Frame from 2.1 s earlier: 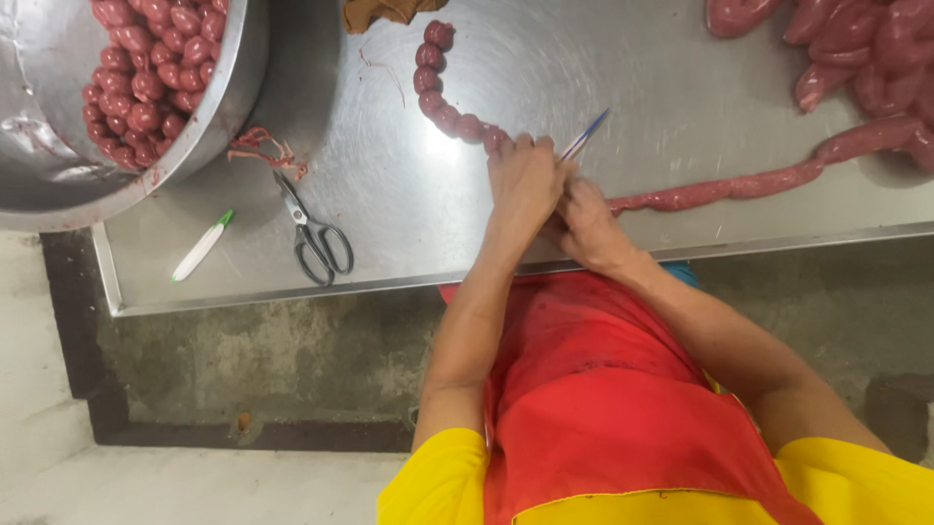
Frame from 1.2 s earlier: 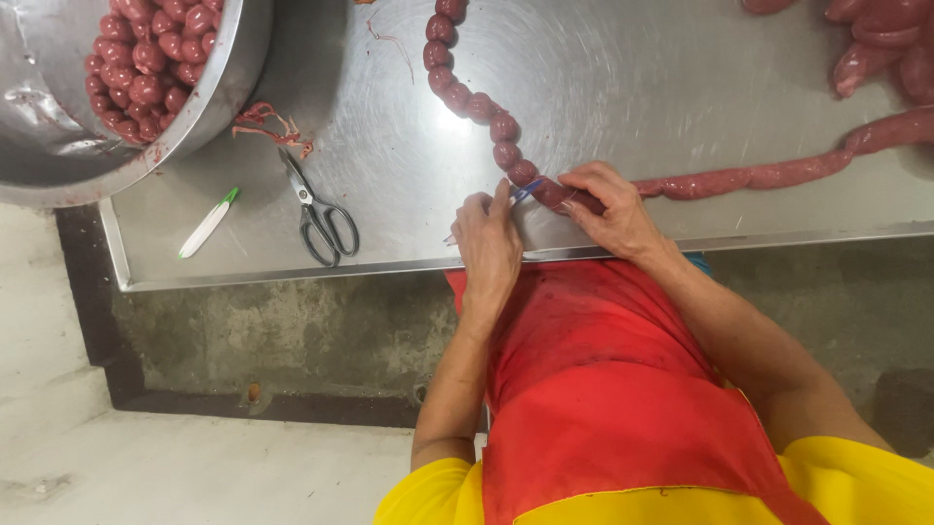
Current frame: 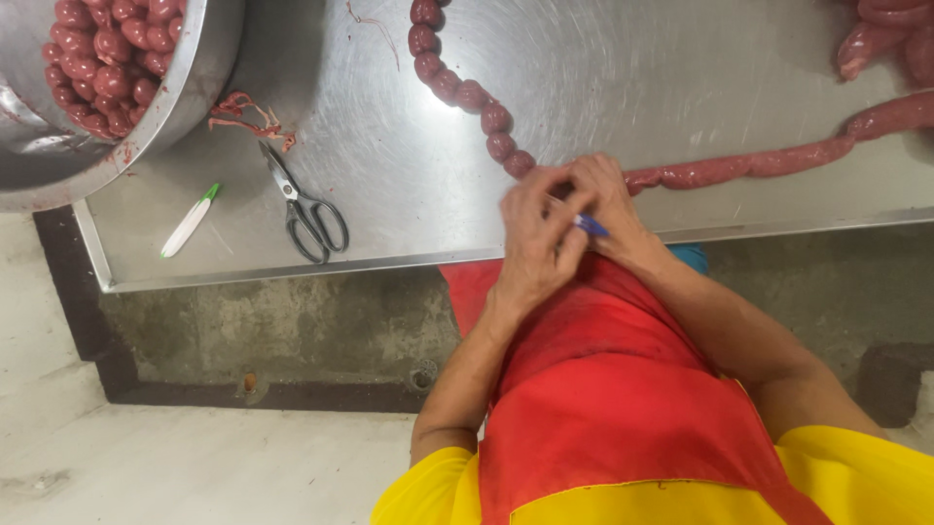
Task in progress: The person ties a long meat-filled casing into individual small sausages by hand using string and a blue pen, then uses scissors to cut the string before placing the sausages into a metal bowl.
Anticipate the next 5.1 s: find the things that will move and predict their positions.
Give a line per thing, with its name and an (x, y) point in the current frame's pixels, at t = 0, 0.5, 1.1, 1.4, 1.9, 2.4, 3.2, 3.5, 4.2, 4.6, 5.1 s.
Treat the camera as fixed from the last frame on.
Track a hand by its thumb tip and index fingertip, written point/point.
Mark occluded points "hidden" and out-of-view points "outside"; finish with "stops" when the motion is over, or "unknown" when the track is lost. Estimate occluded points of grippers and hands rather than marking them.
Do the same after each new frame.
blue-tipped pen-like string needle: (574, 217) (558, 293) (483, 198) (488, 253) (488, 252) (541, 196) (443, 162) (536, 157) (382, 523) (266, 523) (248, 332)
chain of small tied sausages: (467, 95) (474, 89) (480, 87) (472, 85) (469, 89) (480, 80) (484, 32) (475, 37) (478, 56) stops
long meat-filled casing: (722, 169) (727, 165) (743, 176) (747, 171) (746, 166) (752, 165) (743, 160) (723, 161) (723, 168) (725, 168) (739, 173)
left hand: (578, 229)/(589, 194) (567, 289)/(585, 267) (490, 205)/(489, 179) (504, 254)/(512, 237) (495, 249)/(494, 232) (533, 189)/(527, 165) (485, 198)/(479, 181) (518, 185)/(514, 156) (443, 476)/(475, 473) outside/(380, 489) (293, 326)/(297, 328)
right hand: (560, 198)/(561, 180) (544, 198)/(564, 184) (540, 173)/(550, 168) (550, 209)/(543, 185) (585, 167)/(586, 161) (576, 176)/(580, 155) (562, 197)/(560, 166) (559, 205)/(536, 184) (539, 201)/(560, 179) (540, 195)/(556, 186) (566, 181)/(576, 191)

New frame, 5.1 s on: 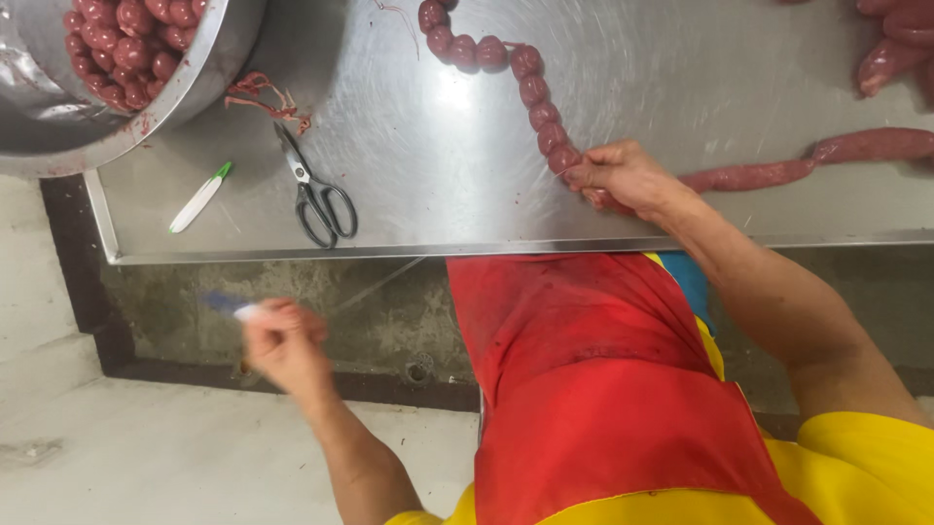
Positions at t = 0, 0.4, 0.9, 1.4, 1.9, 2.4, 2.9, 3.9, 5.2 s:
blue-tipped pen-like string needle: (248, 312) (483, 249) (631, 201) (653, 220) (238, 278) (260, 304) (544, 62) (325, 215) (506, 171)
chain of small tied sausages: (492, 54) (485, 52) (488, 52) (481, 49) (493, 45) (488, 50) (494, 33) (424, 57) (417, 76)
long meat-filled casing: (744, 176) (730, 185) (737, 184) (742, 173) (755, 178) (751, 175) (791, 184) (756, 195) (717, 193)
left hand: (294, 307)/(297, 310) (482, 262)/(477, 246) (609, 209)/(607, 171) (628, 226)/(634, 201) (262, 294)/(303, 288) (274, 309)/(295, 299) (544, 70)/(488, 55) (351, 244)/(332, 210) (494, 203)/(494, 158)
right hand: (572, 177)/(581, 188) (562, 182)/(560, 172) (562, 184)/(558, 176) (558, 171)/(564, 169) (568, 162)/(572, 160) (586, 193)/(594, 157) (583, 216)/(594, 188) (543, 193)/(541, 175) (518, 226)/(500, 209)

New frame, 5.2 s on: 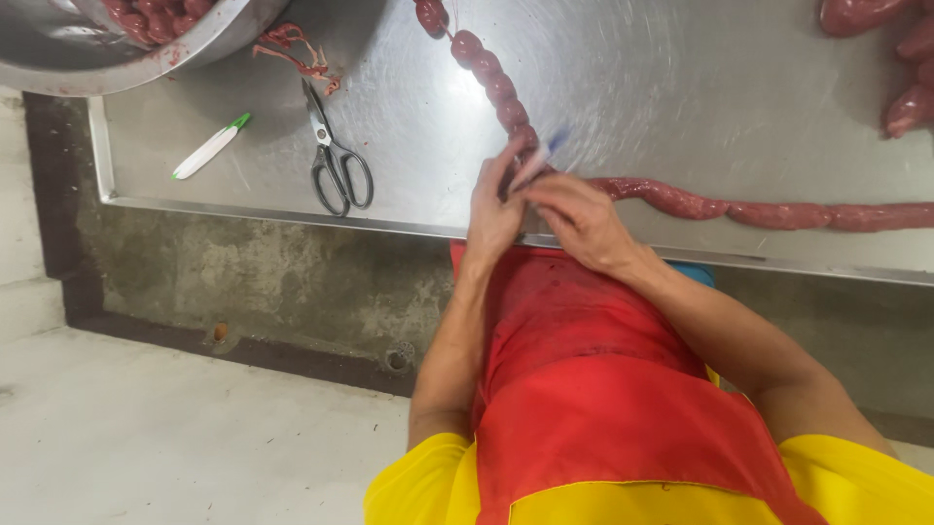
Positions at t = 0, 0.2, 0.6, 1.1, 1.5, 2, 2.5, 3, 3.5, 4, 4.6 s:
blue-tipped pen-like string needle: (533, 165) (504, 154) (471, 227) (371, 365) (254, 318) (510, 239) (552, 154) (409, 206) (478, 262) (573, 147) (571, 119)
chain of small tied sausages: (468, 51) (472, 52) (473, 49) (473, 54) (471, 49) (477, 46) (481, 49) (499, 45) (476, 49) (472, 64) (474, 52)
long meat-filled casing: (744, 213) (746, 218) (751, 213) (752, 209) (761, 210) (767, 210) (771, 209) (770, 215) (768, 212) (770, 218) (770, 208)
left hand: (516, 195)/(524, 150) (526, 177)/(518, 153) (500, 231)/(506, 225) (389, 390)/(425, 362) (302, 322)/(325, 288) (507, 252)/(514, 241) (564, 165)/(556, 139) (385, 224)/(416, 228) (485, 271)/(497, 276) (563, 162)/(556, 136) (557, 143)/(558, 117)
right hand: (541, 220)/(527, 200) (546, 192)/(549, 163) (534, 198)/(554, 177) (535, 194)/(545, 191) (567, 160)/(577, 156) (557, 171)/(561, 163) (569, 177)/(559, 172) (562, 169)/(564, 167) (584, 153)/(580, 163) (584, 161)/(580, 148) (594, 153)/(586, 148)

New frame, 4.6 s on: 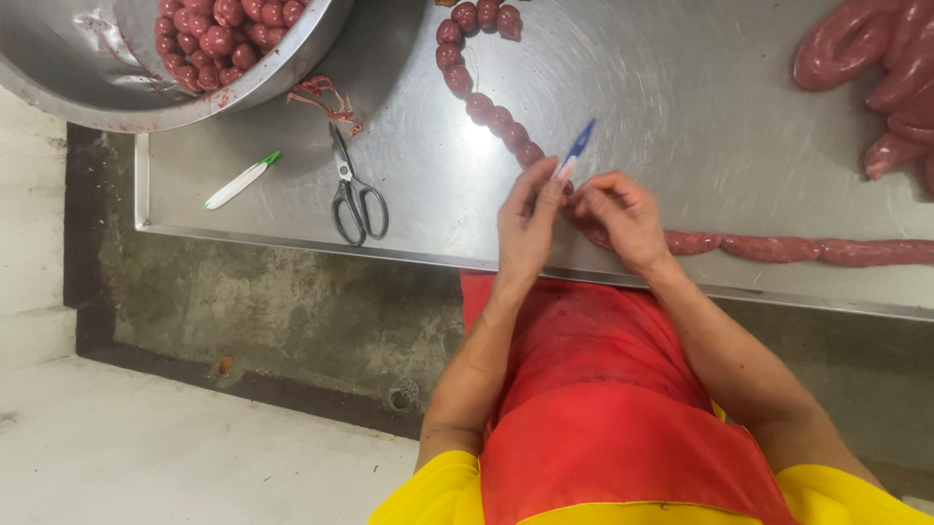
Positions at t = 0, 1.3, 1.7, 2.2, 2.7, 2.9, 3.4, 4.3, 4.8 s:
blue-tipped pen-like string needle: (566, 168) (464, 229) (543, 211) (593, 247) (366, 262) (392, 214) (435, 201) stops
black-handled scissors: (350, 185) (350, 185) (350, 185) (350, 185) (350, 185) (350, 185) (340, 194) (557, 268) (568, 259)
chain of small tied sausages: (480, 109) (509, 105) (512, 91) (491, 110) (506, 119) (502, 120) (495, 106) (509, 101) (503, 111)
long meat-filled casing: (749, 248) (808, 272) (811, 276) (803, 250) (788, 248) (751, 259) (671, 285) (822, 227) (788, 224)
left hand: (553, 187)/(555, 165) (466, 242)/(478, 247) (551, 222)/(552, 200) (608, 261)/(611, 231) (391, 250)/(423, 262) (399, 204)/(412, 210) (368, 211)/(341, 194) (539, 313)/(551, 273) (557, 298)/(569, 260)
right hand: (588, 197)/(580, 193) (590, 208)/(597, 209) (617, 227)/(631, 184) (585, 219)/(571, 224) (581, 220)/(592, 223) (579, 219)/(591, 219) (581, 215)/(574, 205) (603, 223)/(589, 207) (599, 231)/(582, 214)

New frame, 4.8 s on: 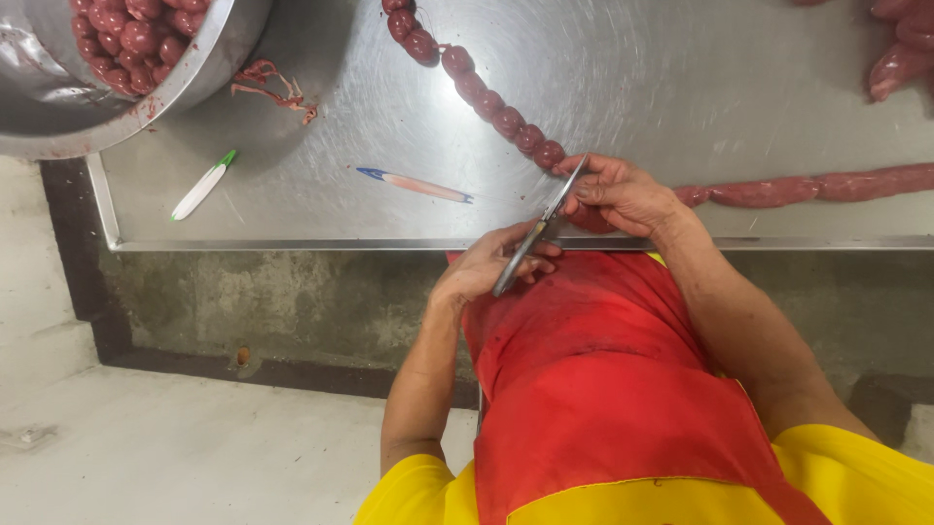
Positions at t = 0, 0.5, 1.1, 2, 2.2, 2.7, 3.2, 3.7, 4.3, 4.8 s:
black-handled scissors: (540, 227) (426, 242) (308, 167) (284, 165) (280, 160) (339, 180) stops
chain of small tied sausages: (460, 64) (442, 51) (440, 40) outside outside hidden hidden hidden hidden hidden
long meat-filled casing: (752, 193) (526, 242) (341, 450) (341, 450) (341, 450) (661, 198) (903, 228) (900, 185) (756, 268) (603, 335)
left hand: (541, 266)/(551, 222) (454, 242)/(443, 208) (340, 184)/(302, 159) (316, 177)/(276, 157) (308, 174)/(275, 155) (585, 159)/(579, 113) (521, 141)/(511, 125) (556, 131)/(561, 122) (531, 156)/(563, 139) (528, 164)/(532, 149)
right hand: (580, 187)/(560, 169) (569, 191)/(549, 148) (438, 71)/(436, 28) unknown

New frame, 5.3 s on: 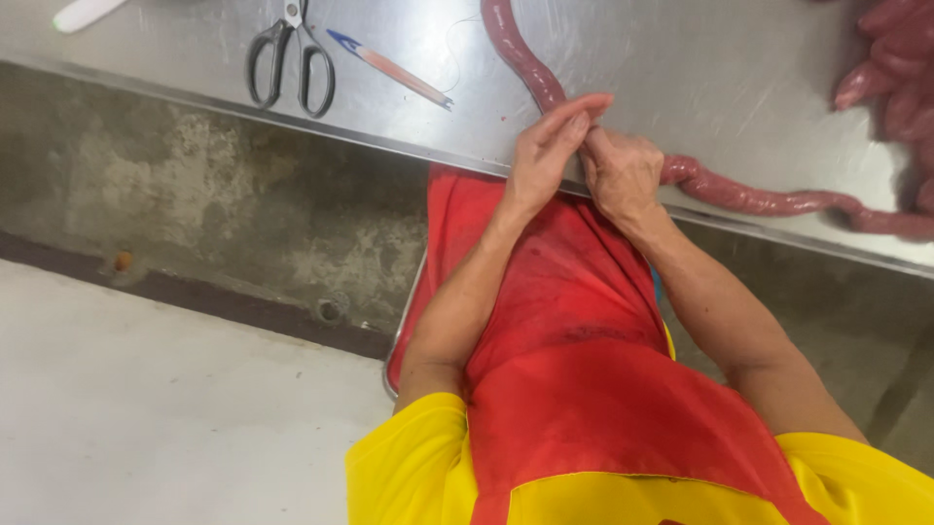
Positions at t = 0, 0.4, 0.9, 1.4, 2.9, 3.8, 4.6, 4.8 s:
blue-tipped pen-like string needle: (390, 69) (390, 69) (390, 69) (414, 62) (466, 45) (457, 110) (306, 169) (282, 189)
long meat-filled casing: (620, 156) (684, 114) (694, 116) (695, 144) (718, 106) (702, 94) (729, 106) (729, 106)
left hand: (570, 117)/(587, 101) outside (752, 155)/(771, 118) (468, 63)/(417, 44) (490, 89)/(497, 101) (502, 153)/(507, 149) (363, 178)/(360, 167) (338, 197)/(328, 188)
right hand: (578, 146)/(591, 147) (621, 166)/(643, 147) (699, 167)/(722, 161) (769, 195)/(809, 179) outside (530, 56)/(546, 44) outside outside

